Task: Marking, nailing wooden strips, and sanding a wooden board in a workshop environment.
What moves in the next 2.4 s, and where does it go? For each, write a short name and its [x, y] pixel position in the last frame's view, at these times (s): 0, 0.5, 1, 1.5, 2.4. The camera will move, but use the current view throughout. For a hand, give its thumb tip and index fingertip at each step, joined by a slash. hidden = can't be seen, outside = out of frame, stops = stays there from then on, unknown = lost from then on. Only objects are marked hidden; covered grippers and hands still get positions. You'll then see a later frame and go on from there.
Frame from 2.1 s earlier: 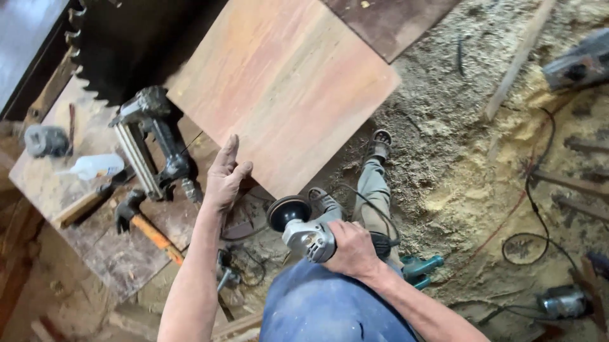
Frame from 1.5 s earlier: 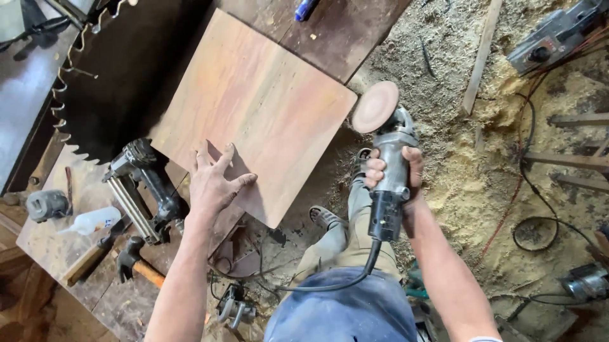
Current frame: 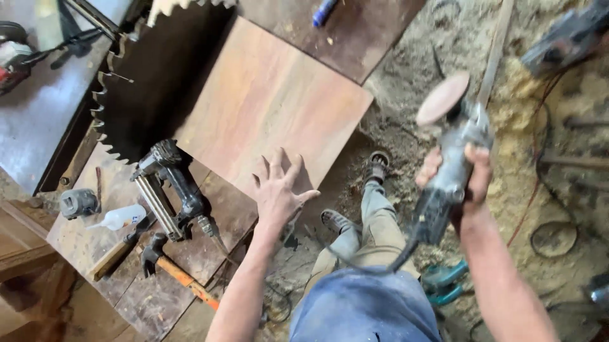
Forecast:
grey angle grinder with sanding disc: [451, 169] [335, 239] [220, 269] outside [78, 273]
left hand: [313, 190]/[297, 157] [331, 341]/[317, 279] outside/[227, 321] outside [105, 289]/[89, 284]
right hand: [468, 148]/[436, 150] [358, 203]/[333, 202] [210, 257]/[195, 263] outside [235, 133]/[246, 99]

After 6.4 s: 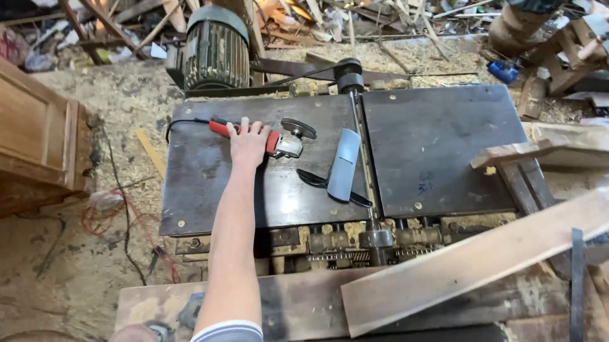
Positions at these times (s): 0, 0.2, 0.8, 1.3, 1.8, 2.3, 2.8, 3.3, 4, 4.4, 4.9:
red angle grinder: [262, 140] [252, 150] outside outside outside outside outside outside outside outside outside
left hand: [258, 141]/[267, 131] [252, 150]/[261, 137] outside outside outside outside outside outside outside outside outside

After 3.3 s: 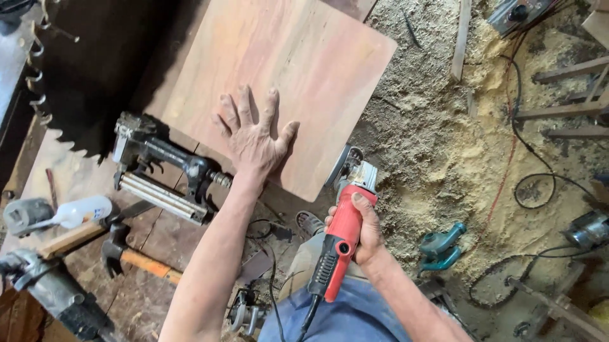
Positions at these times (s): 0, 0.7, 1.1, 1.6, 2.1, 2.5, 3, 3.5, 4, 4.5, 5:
red angle grinder: [346, 226] [400, 123] [394, 144] [345, 245] [342, 243] [361, 226] [420, 115] [447, 66] [389, 191] [344, 245] [352, 210]
left hand: [296, 126]/[275, 93] [297, 125]/[277, 89] [299, 125]/[277, 89] [298, 122]/[273, 88] [291, 119]/[275, 86] [291, 119]/[275, 87] [295, 120]/[275, 90] [295, 110]/[276, 80] [298, 122]/[277, 93] [293, 120]/[274, 89] [293, 119]/[274, 88]
right hand: [353, 195]/[338, 206] [406, 88]/[389, 106] [402, 110]/[382, 124] [349, 219]/[337, 224] [322, 250]/[348, 234] [341, 232]/[359, 213] [397, 124]/[405, 111] [447, 54]/[415, 70] [396, 174]/[367, 176] [350, 226]/[328, 226] [355, 185]/[343, 189]

